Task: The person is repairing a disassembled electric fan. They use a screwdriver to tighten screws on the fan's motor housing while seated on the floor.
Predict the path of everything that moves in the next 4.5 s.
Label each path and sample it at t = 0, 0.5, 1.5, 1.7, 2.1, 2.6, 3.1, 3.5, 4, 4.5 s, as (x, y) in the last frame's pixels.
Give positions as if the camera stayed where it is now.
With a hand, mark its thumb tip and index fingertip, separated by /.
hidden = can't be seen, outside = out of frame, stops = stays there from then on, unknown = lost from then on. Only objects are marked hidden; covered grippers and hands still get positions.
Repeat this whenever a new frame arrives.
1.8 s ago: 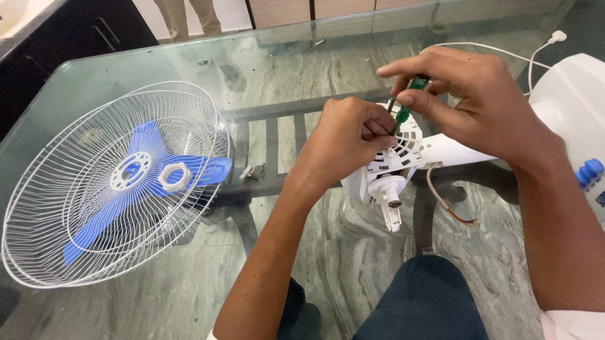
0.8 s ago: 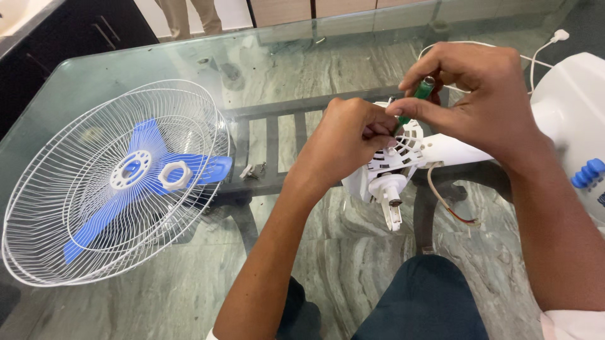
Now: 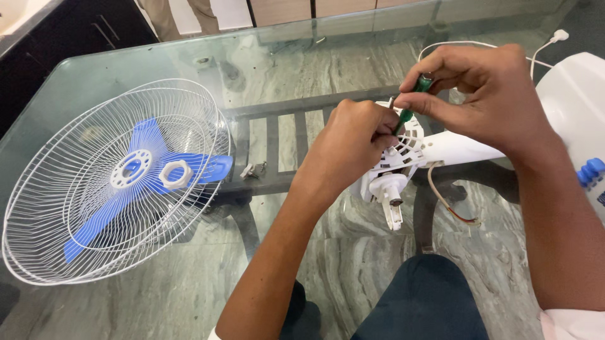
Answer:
green-handled screwdriver: (407, 113) (414, 103) (409, 102) (407, 102) (409, 110) (415, 107) (408, 118) (440, 103) (425, 136) (419, 139)
left hand: (391, 142)/(396, 132) (391, 145)/(393, 134) (406, 132)/(402, 117) (406, 134)/(400, 124) (405, 133)/(404, 120) (399, 140)/(397, 127) (390, 144)/(391, 137) (383, 144)/(386, 136) (367, 140)/(366, 133) (364, 139)/(365, 133)
right hand: (403, 102)/(409, 89) (385, 106)/(405, 88) (389, 110)/(405, 91) (391, 115)/(395, 88) (414, 111)/(414, 89) (403, 115)/(423, 94) (422, 119)/(414, 103) (431, 81)/(418, 72) (398, 154)/(383, 145) (398, 157)/(383, 147)

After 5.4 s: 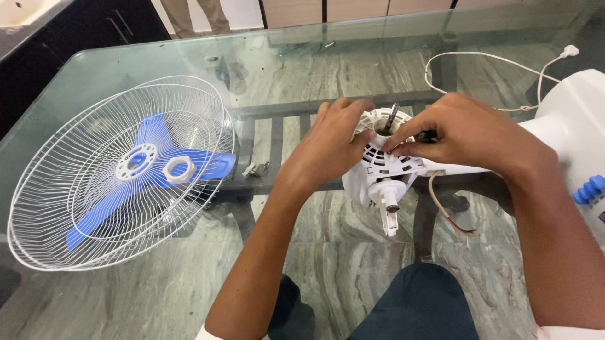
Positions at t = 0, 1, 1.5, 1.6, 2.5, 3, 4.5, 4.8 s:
green-handled screwdriver: (426, 137) hidden hidden hidden (407, 98) hidden (423, 97) (425, 97)
white fan motor housing: (385, 156) (398, 150) (396, 176) (389, 171) (385, 154) (378, 157) (391, 153) (394, 154)
left hand: (370, 137)/(371, 107) (417, 198)/(361, 111) (397, 215)/(377, 132) (393, 213)/(368, 129) (390, 198)/(350, 174) (392, 201)/(345, 175) (388, 203)/(358, 168) (387, 205)/(361, 169)
right hand: (395, 157)/(385, 147) (404, 105)/(410, 95) (397, 124)/(405, 117) (391, 123)/(402, 117) (386, 86)/(399, 85) (392, 85)/(403, 88) (400, 82)/(402, 89) (401, 82)/(404, 87)

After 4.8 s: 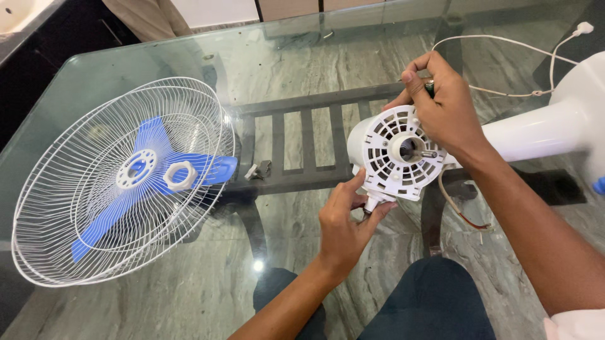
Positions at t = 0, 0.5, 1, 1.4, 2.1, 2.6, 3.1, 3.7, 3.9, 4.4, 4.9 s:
green-handled screwdriver: (429, 89) (430, 89) (423, 95) (422, 95) (417, 97) (441, 90) (466, 123) (442, 138) (439, 141) (449, 158) (470, 150)
white fan motor housing: (397, 151) (396, 151) (391, 157) (390, 159) (395, 167) (384, 179) (360, 163) (369, 170) (367, 168) (370, 169) (375, 169)
small metal screw: hidden hidden hidden hidden (386, 92) (414, 67) (485, 84) (440, 116) (431, 122) (430, 152) (451, 141)
left hand: (392, 204)/(362, 168) (389, 203)/(359, 163) (390, 203)/(347, 154) (393, 207)/(347, 154) (410, 225)/(347, 146) (414, 227)/(350, 139) (399, 199)/(315, 132) (410, 205)/(329, 136) (409, 204)/(326, 135) (403, 203)/(338, 134) (409, 207)/(344, 138)
right hand: (403, 74)/(406, 78) (407, 72)/(405, 80) (398, 77)/(398, 85) (396, 79)/(396, 86) (391, 84)/(387, 96) (427, 63)/(418, 75) (510, 88)/(474, 95) (469, 113)/(443, 114) (457, 122)/(434, 124) (453, 152)/(440, 141) (471, 143)/(455, 131)

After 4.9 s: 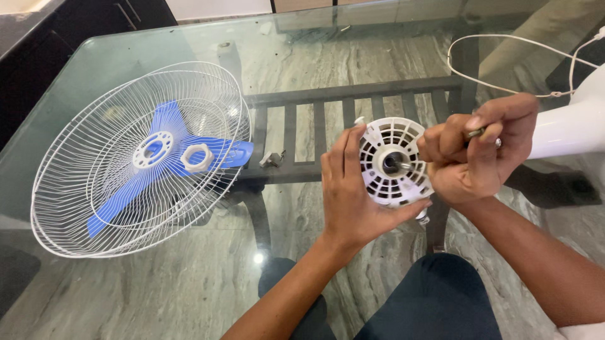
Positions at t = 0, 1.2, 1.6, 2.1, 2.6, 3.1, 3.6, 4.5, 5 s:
green-handled screwdriver: (493, 143) (447, 128) (446, 137) (440, 153) (484, 158) (462, 172) (468, 143) (463, 167) (484, 179)
white fan motor housing: (392, 161) (361, 140) (376, 166) (391, 186) (395, 193) (390, 190) (389, 191) (383, 195) (387, 195)
small metal screw: (475, 133) (524, 55) (538, 55) (537, 93) (500, 145) (468, 171) (480, 115) (476, 146) (498, 169)
left hand: (424, 201)/(363, 129) (382, 168)/(353, 113) (381, 177)/(347, 132) (366, 189)/(358, 147) (379, 201)/(372, 151) (375, 194)/(367, 148) (371, 192)/(365, 147) (363, 196)/(368, 149) (367, 196)/(370, 148)
right hand: (497, 135)/(479, 124) (550, 51)/(514, 68) (568, 50)/(522, 69) (559, 96)/(514, 104) (532, 138)/(488, 134) (496, 169)/(468, 154) (506, 109)/(470, 126) (503, 144)/(473, 139) (524, 169)/(499, 151)

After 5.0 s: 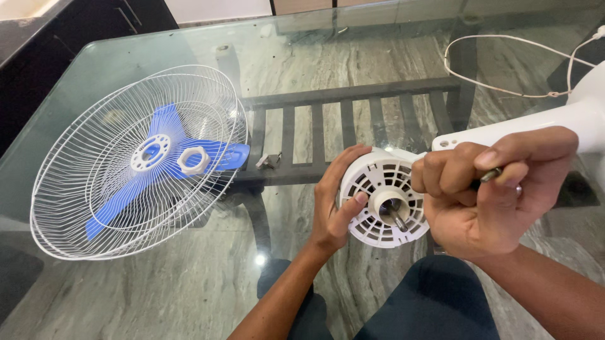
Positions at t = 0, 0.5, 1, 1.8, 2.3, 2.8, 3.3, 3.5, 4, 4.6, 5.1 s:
green-handled screwdriver: (475, 184) (488, 161) (530, 149) (451, 168) (443, 173) hidden hidden hidden hidden (431, 122) (450, 117)
white fan motor housing: (383, 198) (386, 197) (385, 195) (382, 188) (383, 189) (379, 181) (375, 175) (373, 172) (371, 170) (378, 166) (378, 166)
small metal screw: (490, 175) (505, 137) (497, 139) hidden hidden hidden hidden hidden hidden hidden hidden
left hand: (363, 200)/(367, 152) (361, 198)/(364, 151) (359, 194)/(361, 150) (357, 186)/(357, 149) (357, 184)/(357, 147) (353, 179)/(355, 147) (347, 170)/(351, 147) (344, 168)/(350, 148) (343, 166)/(346, 146) (348, 150)/(358, 149) (345, 141)/(355, 148)
right hand: (514, 175)/(491, 156) (539, 131)/(492, 135) (510, 136)/(479, 132) (416, 187)/(399, 173) (425, 189)/(402, 175) (406, 180)/(398, 163) (396, 173)/(399, 157) (392, 175)/(389, 156) (386, 168)/(389, 149) (420, 133)/(412, 115) (440, 118)/(440, 86)

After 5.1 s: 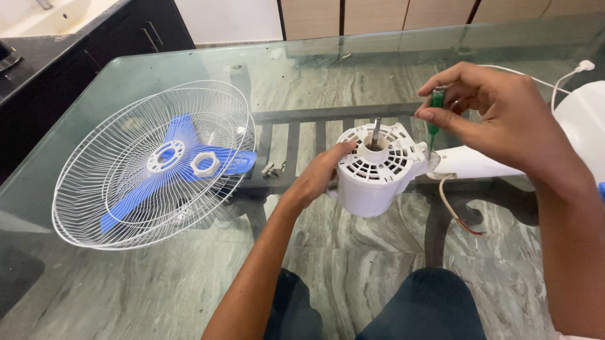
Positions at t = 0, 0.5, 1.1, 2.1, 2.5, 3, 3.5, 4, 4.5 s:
green-handled screwdriver: (434, 121) (423, 115) (415, 122) (415, 124) (421, 122) (415, 126) (420, 121) (417, 125) (419, 126)
white fan motor housing: (375, 170) (382, 174) stops
left hand: (346, 145)/(355, 154) (356, 139)/(372, 147) stops
right hand: (425, 121)/(425, 95) (426, 109)/(425, 89) (421, 117)/(415, 98) (424, 118)/(415, 98) (436, 117)/(412, 95) (421, 120)/(410, 104) (422, 113)/(418, 92) (421, 119)/(410, 97) (426, 120)/(411, 95)

